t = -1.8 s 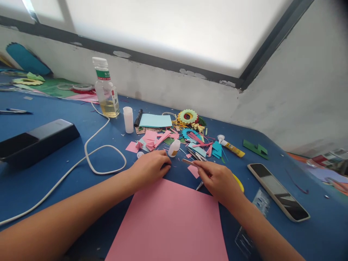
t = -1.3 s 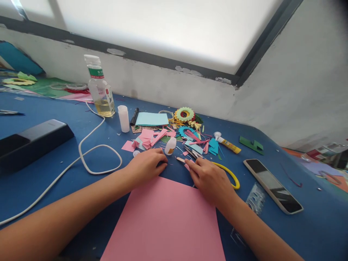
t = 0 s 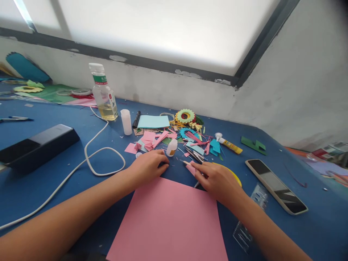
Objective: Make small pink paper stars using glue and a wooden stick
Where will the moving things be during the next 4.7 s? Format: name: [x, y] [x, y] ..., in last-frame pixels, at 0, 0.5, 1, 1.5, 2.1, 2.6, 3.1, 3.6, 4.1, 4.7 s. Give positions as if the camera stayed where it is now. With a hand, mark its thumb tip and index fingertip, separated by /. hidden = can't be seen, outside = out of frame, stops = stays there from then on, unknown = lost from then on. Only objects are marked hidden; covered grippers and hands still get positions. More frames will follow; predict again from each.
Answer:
flat wooden craft stick: [187, 164] [185, 163] [187, 159] [185, 163] [184, 164] [184, 159] [189, 157] [184, 161] [187, 160] [183, 161]
right hand: [196, 168]/[190, 164] [192, 169]/[185, 163] [193, 166]/[186, 159] [192, 169]/[185, 162] [191, 170]/[184, 164] [190, 166]/[185, 159] [195, 166]/[189, 159] [190, 168]/[183, 159] [193, 167]/[186, 160] [189, 169]/[181, 160]

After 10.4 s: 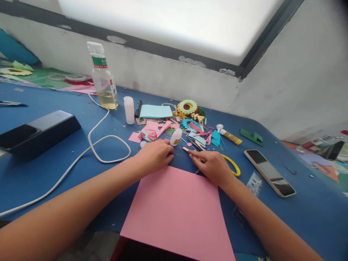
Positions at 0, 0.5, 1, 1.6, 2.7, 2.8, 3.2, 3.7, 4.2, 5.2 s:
right hand: [194, 157]/[188, 150] [197, 157]/[190, 152] [197, 156]/[190, 151] [199, 155]/[192, 150] [194, 155]/[188, 150] [195, 157]/[189, 152] [200, 148]/[192, 153] [196, 144]/[187, 148] [194, 154]/[188, 148] [194, 154]/[189, 152]

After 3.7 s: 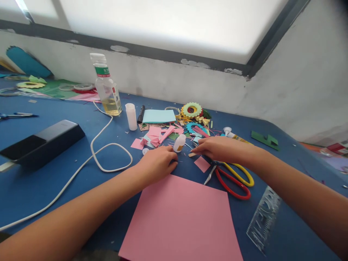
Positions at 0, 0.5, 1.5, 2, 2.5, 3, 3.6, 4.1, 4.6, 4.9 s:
right hand: [201, 151]/[191, 154] [199, 161]/[193, 154] stops

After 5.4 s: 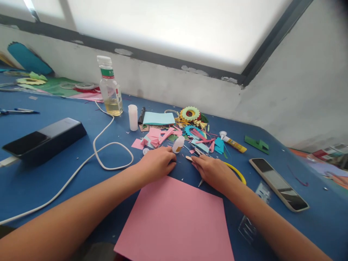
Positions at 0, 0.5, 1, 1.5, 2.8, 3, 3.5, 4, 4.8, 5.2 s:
flat wooden craft stick: [189, 158] [190, 160] [191, 155] [190, 158] [201, 168] [204, 172] [202, 181] [207, 186] [209, 186] [201, 160]
left hand: [175, 163]/[175, 164] [175, 163]/[176, 164] [175, 163]/[177, 163] [175, 162]/[176, 163] [196, 167]/[200, 166] [196, 169]/[203, 166] [197, 157]/[204, 166] [201, 168]/[207, 174] [202, 172]/[212, 168] [185, 157]/[191, 155]
right hand: [195, 163]/[192, 159] [196, 162]/[192, 158] [196, 162]/[192, 158] [196, 162]/[191, 158] [206, 169]/[196, 179] [206, 172]/[196, 180] [203, 175]/[198, 193] [204, 179]/[198, 194] [206, 176]/[201, 193] [205, 164]/[201, 167]

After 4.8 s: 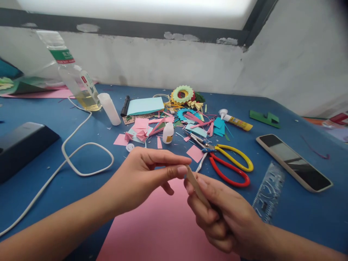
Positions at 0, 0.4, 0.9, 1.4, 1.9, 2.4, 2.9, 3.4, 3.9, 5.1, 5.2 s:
flat wooden craft stick: [198, 189] [194, 149] [179, 157] [181, 153] [183, 149] [182, 156] [182, 162] [182, 164] [182, 163] [186, 151] [188, 151]
left hand: [187, 171]/[199, 164] [169, 151]/[178, 145] [154, 136]/[163, 137] [167, 160]/[173, 161] stops
right hand: [194, 175]/[190, 196] [198, 154]/[195, 157] [187, 161]/[181, 158] [185, 159]/[182, 155] [187, 159]/[183, 153] [188, 160]/[184, 155] [191, 166]/[184, 162] [190, 167]/[184, 165] [188, 166]/[183, 163] [191, 156]/[191, 152] [191, 155]/[191, 153]

